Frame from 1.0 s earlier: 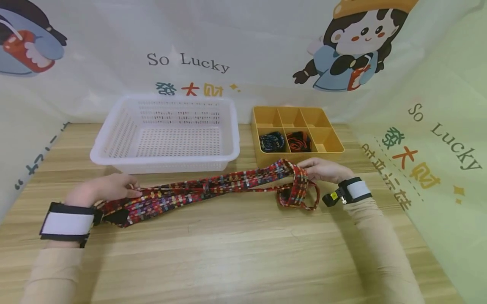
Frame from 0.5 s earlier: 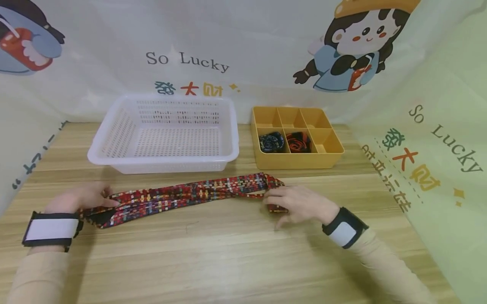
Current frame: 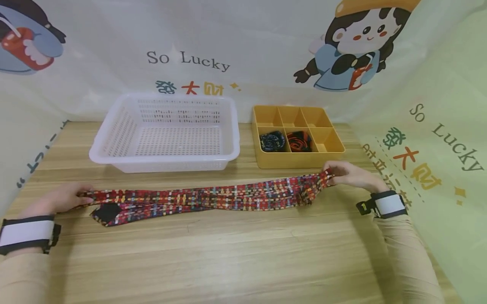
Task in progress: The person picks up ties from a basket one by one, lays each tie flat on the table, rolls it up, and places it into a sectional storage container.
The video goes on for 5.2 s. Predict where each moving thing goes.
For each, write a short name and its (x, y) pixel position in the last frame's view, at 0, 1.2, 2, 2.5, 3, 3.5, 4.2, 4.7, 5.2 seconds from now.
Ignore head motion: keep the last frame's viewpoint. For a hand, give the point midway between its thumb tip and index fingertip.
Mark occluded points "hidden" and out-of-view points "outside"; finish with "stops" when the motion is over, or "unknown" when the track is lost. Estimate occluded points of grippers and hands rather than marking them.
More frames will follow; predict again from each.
red multicolored patterned tie: (209, 198) (212, 195) (211, 190) (210, 189) (209, 190) (205, 190) (202, 188) (204, 189) (206, 188)
left hand: (101, 194) (109, 199) (95, 198) (85, 185) (132, 189) (288, 187) (226, 194) (170, 192) (201, 191)
right hand: (312, 180) (322, 169) (331, 169) (328, 172) (327, 174) (325, 174) (330, 177) (328, 177) (325, 176)

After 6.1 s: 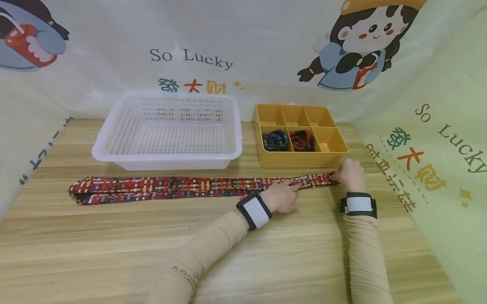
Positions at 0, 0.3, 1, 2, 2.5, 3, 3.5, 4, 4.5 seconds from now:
red multicolored patterned tie: (205, 187) (204, 186) (201, 186) (199, 186) (198, 187) (196, 187) (195, 187) stops
left hand: (290, 197) (301, 192) (317, 191) (316, 194) (313, 186) (311, 187) (304, 183) (307, 175) (304, 178)
right hand: (324, 175) (322, 174) (322, 171) (318, 173) (315, 176) (313, 176) (311, 175) stops

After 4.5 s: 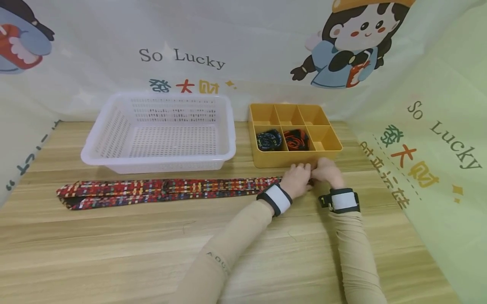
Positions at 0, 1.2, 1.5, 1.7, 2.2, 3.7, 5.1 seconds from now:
red multicolored patterned tie: (186, 188) (184, 189) (183, 189) (182, 189) (179, 189) (173, 190) (170, 189)
left hand: (299, 177) (290, 178) (278, 177) (275, 179) (286, 179) (266, 181) (255, 184)
right hand: (303, 174) (290, 178) (291, 177) (291, 176) (288, 177) (269, 181) (261, 182)

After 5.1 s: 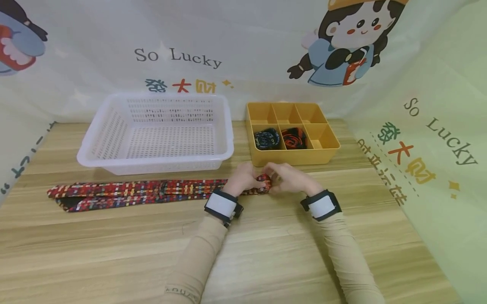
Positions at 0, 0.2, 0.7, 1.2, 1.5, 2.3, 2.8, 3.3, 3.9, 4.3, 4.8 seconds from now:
red multicolored patterned tie: (167, 190) (168, 190) (167, 190) (172, 191) (175, 191) (174, 191) (177, 192) (177, 189) (172, 190) stops
left hand: (253, 183) (250, 183) (253, 182) (258, 183) (260, 181) (247, 182) (232, 184) (236, 190) (249, 189) (246, 188) (245, 185)
right hand: (260, 181) (258, 183) (256, 185) (260, 182) (260, 183) (260, 181) (264, 178) (260, 180) (248, 182) (252, 182) (247, 181)

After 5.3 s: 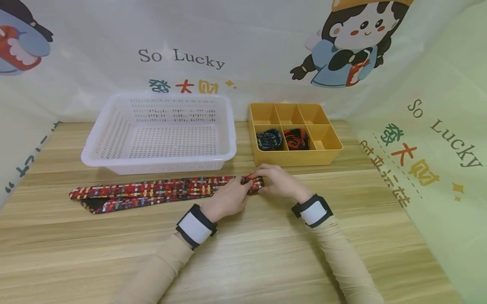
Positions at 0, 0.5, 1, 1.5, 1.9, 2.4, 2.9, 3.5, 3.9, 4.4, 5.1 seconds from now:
right hand: (248, 182) (252, 186) (248, 184) (246, 187) (243, 185) (242, 182) (243, 185) (241, 189) (240, 191) (241, 191) (242, 185)

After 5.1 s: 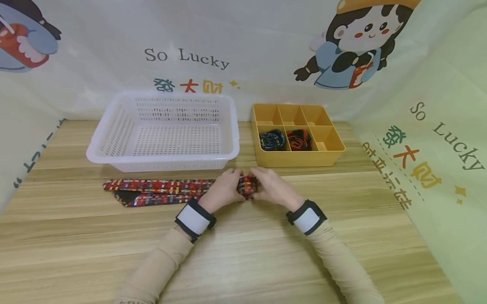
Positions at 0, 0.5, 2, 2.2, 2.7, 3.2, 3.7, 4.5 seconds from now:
red multicolored patterned tie: (185, 190) (190, 191) (188, 190) (187, 190) (190, 190) (191, 189) (194, 189) (199, 187)

